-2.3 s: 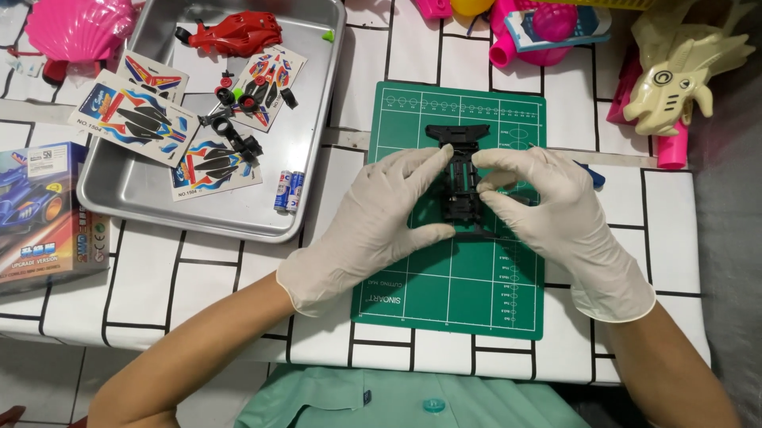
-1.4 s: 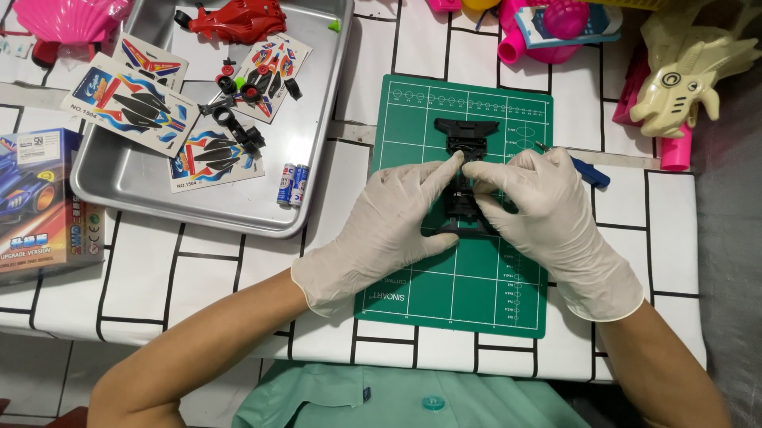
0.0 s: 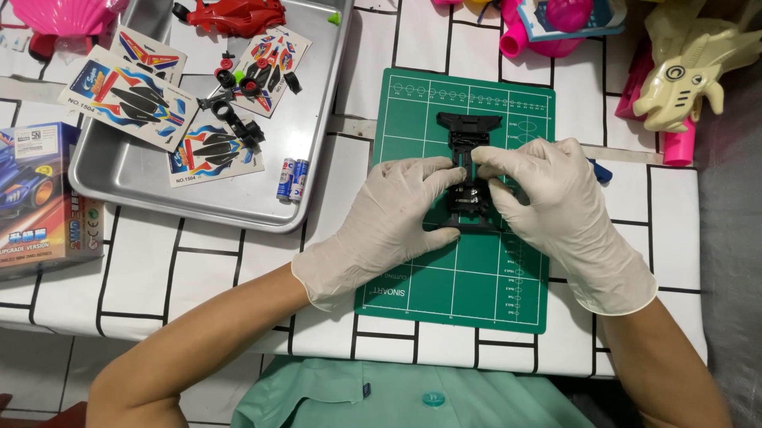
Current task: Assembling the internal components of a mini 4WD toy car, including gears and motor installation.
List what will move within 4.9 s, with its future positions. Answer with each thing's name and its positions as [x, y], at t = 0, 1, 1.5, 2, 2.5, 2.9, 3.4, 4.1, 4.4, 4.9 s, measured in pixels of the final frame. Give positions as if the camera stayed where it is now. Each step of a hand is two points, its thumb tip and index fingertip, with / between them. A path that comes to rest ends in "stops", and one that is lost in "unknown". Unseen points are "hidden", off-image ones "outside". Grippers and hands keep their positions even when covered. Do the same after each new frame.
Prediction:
black wheel hub: [293, 82] [293, 82] [293, 82] [293, 82] [293, 82] [293, 82] [293, 82] [293, 82] [293, 82] [330, 99]
thin metal axle: hidden hidden hidden hidden hidden hidden hidden [469, 141] [485, 158] [509, 183]
left hand: [456, 235]/[461, 173] [455, 233]/[467, 168] [453, 234]/[461, 166] [452, 207]/[454, 137] [222, 62]/[232, 18] [212, 84]/[201, 62] [200, 93]/[209, 54] [444, 182]/[453, 169] [486, 215]/[494, 203] [298, 83]/[298, 40]
right hand: [498, 174]/[477, 153] [497, 187]/[466, 170] [532, 168]/[503, 147] [585, 144]/[555, 135] [583, 142]/[556, 135] [580, 144]/[556, 138] [583, 139]/[561, 137] [514, 189]/[512, 159] [493, 195]/[490, 176] [528, 186]/[519, 169]

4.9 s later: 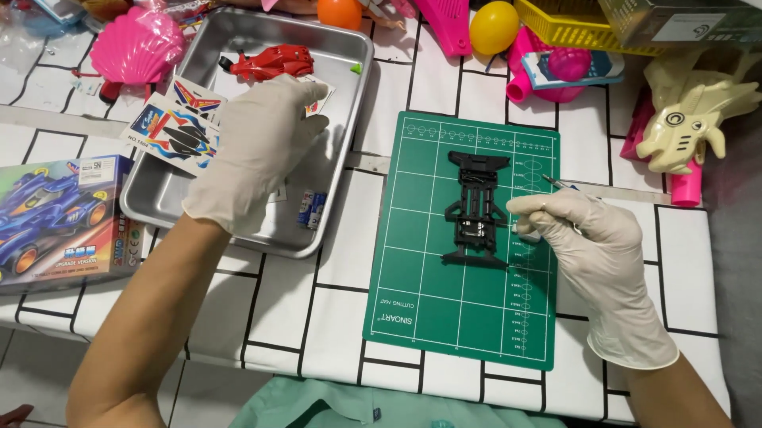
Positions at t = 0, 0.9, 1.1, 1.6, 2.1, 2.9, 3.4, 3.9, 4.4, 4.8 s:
black wheel hub: [348, 138] [422, 174] [475, 233] [472, 234] [472, 234] [472, 248] stops
thin metal axle: [511, 219] [499, 215] [488, 230] [482, 239] [482, 239] hidden hidden hidden hidden hidden
left hand: [321, 124]/[323, 88] [427, 201]/[426, 159] [482, 252]/[493, 214] [477, 251]/[486, 215] [478, 252]/[486, 216] [474, 254]/[495, 230] [479, 263]/[485, 227] [478, 268]/[487, 235] [464, 265]/[480, 245] [475, 266]/[479, 234]
right hand: [529, 221]/[520, 205] [518, 220]/[508, 208] [497, 230]/[490, 229] [490, 240]/[479, 243] [492, 241]/[480, 244] [483, 257]/[488, 280] [487, 254]/[472, 259] [497, 248]/[472, 249] [480, 257]/[472, 266] [513, 248]/[470, 238]

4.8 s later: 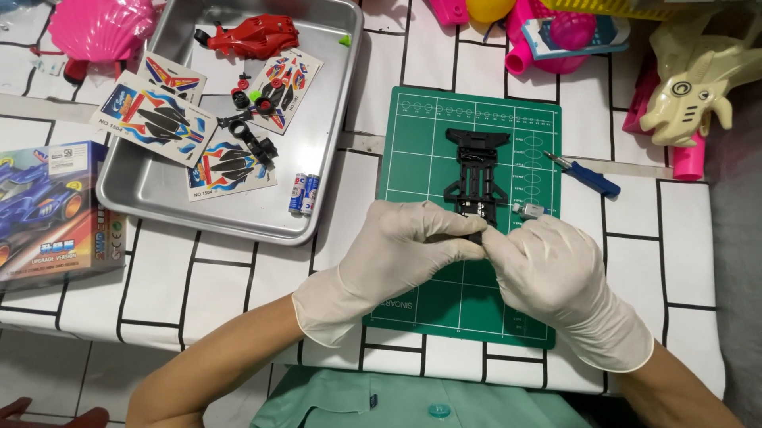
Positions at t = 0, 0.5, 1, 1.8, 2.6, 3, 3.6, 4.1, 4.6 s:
black wheel hub: [474, 237] [479, 219] [505, 200] [493, 211] [491, 209] [479, 217] [477, 220] stops
black rubber tire: [239, 128] [239, 128] hidden hidden [463, 208] [468, 216] [471, 220] stops
left hand: [477, 250]/[482, 216] [386, 175]/[393, 119] [253, 132]/[227, 125] [263, 118]/[234, 99] [470, 222]/[479, 187] [472, 230]/[477, 193] [473, 232]/[477, 194] [473, 235]/[477, 197] [474, 237]/[479, 200]
right hand: [517, 230]/[471, 220] [489, 234]/[486, 217] [503, 220]/[509, 203] [495, 221]/[502, 206] [496, 212]/[494, 208] [488, 216]/[479, 211] [486, 222]/[473, 218] [489, 224]/[477, 220] [487, 227]/[477, 225]

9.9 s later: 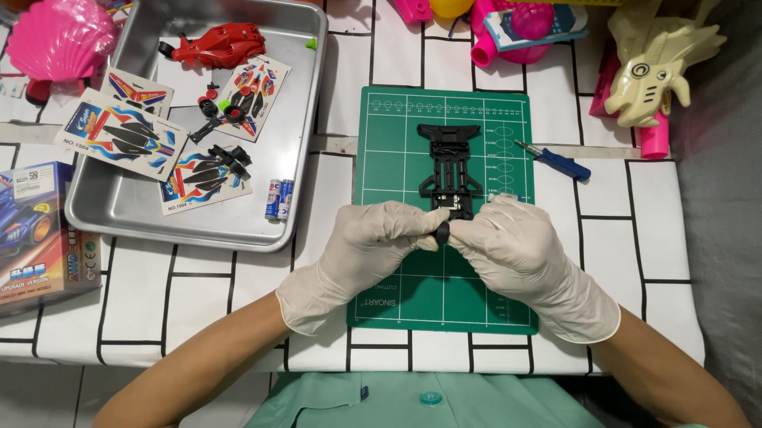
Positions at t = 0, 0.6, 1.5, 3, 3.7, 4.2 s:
black wheel hub: [442, 232] [444, 225] [445, 203] [444, 226] [419, 197] [409, 196]
black rubber tire: [442, 232] [444, 225] [444, 203] [443, 228] [419, 197] [409, 196]
thin metal axle: hidden hidden hidden [456, 197] [419, 168] [404, 155]
left hand: [444, 239]/[444, 220] [443, 239]/[442, 207] [440, 216]/[439, 181] [450, 236]/[448, 208] [428, 212]/[418, 180] [417, 204]/[411, 185]
right hand: [454, 221]/[443, 226] [452, 222]/[442, 224] [468, 203]/[459, 202] [449, 232]/[450, 209] [508, 194]/[506, 176] [498, 204]/[501, 184]

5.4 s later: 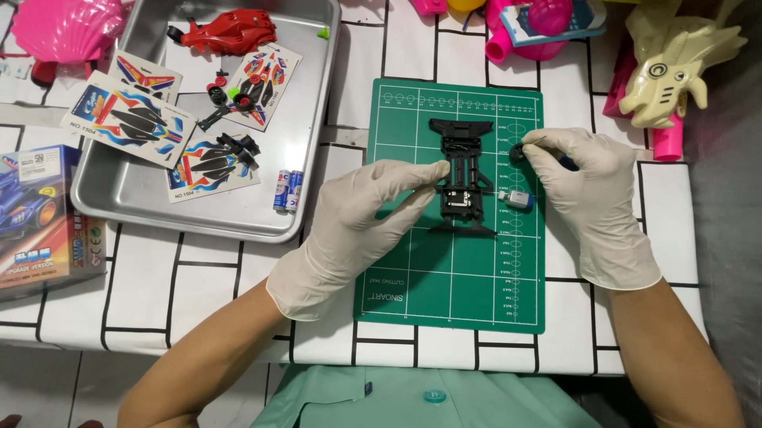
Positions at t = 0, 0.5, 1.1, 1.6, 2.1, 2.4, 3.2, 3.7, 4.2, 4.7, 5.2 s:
thin metal axle: hidden hidden hidden hidden [351, 129] [461, 181] [489, 175] [490, 174] [488, 184] [465, 200] [464, 203]
black wheel hub: [217, 95] [217, 95] [217, 95] [217, 95] [217, 95] [217, 95] hidden hidden [405, 149] [455, 196] [457, 203]
left hand: [431, 191]/[439, 172] [266, 85]/[270, 62] [250, 122]/[257, 97] [255, 99]/[257, 98] [349, 113]/[353, 92] [449, 169]/[452, 154] [232, 85]/[234, 47] [220, 93]/[211, 69] [409, 175]/[412, 132] [459, 211]/[462, 172] [462, 219]/[467, 182]
right hand: [526, 141]/[527, 139] [528, 146]/[536, 122] [579, 125]/[591, 98] [577, 126]/[585, 105] [541, 151]/[547, 135] [496, 209]/[502, 172] [513, 189]/[501, 180] [508, 185]/[504, 176] [504, 194]/[500, 185] [483, 204]/[468, 198] [485, 210]/[469, 200]

